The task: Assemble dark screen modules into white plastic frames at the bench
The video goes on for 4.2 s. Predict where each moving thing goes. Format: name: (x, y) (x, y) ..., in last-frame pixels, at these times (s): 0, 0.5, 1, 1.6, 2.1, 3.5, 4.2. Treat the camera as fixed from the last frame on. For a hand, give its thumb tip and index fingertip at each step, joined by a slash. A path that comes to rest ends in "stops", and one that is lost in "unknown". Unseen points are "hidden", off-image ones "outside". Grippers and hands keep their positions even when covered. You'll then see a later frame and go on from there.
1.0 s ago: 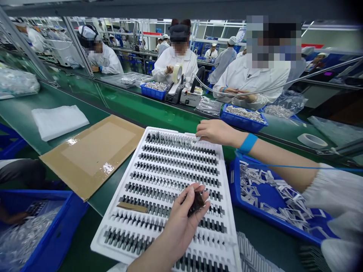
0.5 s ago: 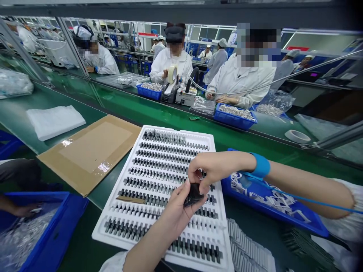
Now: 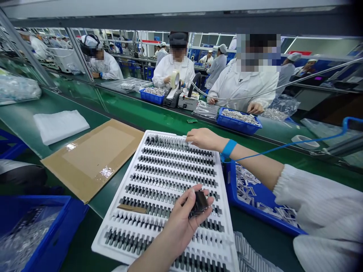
stack of dark screen modules: (199, 203) (199, 202) (199, 203) (199, 203) (197, 202) outside outside
left hand: (193, 189)/(200, 186) (192, 188)/(200, 187) (193, 188)/(200, 188) (193, 188)/(199, 187) (195, 190)/(199, 187) outside outside
right hand: (192, 142)/(188, 143) (187, 141)/(188, 145) (187, 142)/(188, 146) (185, 143)/(189, 146) (193, 143)/(193, 143) outside outside

